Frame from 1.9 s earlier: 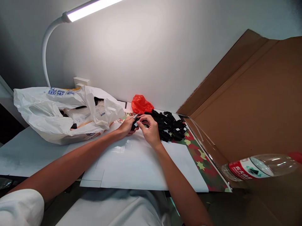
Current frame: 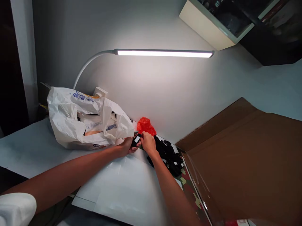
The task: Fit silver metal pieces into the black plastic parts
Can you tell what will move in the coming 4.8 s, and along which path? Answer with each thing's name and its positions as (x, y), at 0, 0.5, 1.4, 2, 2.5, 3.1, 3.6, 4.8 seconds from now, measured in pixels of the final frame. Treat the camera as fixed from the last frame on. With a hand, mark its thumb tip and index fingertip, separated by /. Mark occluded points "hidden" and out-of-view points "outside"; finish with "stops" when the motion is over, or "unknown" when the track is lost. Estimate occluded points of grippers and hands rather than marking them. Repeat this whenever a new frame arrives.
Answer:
black plastic part with white label: (136, 140) (136, 142) (138, 139) (147, 138) (149, 141) stops
left hand: (139, 134)/(139, 141) (137, 135)/(138, 143) (142, 132)/(144, 139) (147, 137)/(144, 138) (150, 144)/(150, 142) (152, 145)/(151, 143) (153, 145)/(151, 144) (150, 146)/(151, 147)
right hand: (142, 138)/(141, 137) (142, 137)/(140, 138) (151, 144)/(150, 145) (154, 142)/(153, 142) (156, 143)/(154, 140) (156, 143)/(155, 142) (155, 143)/(154, 142) (154, 145)/(152, 145)

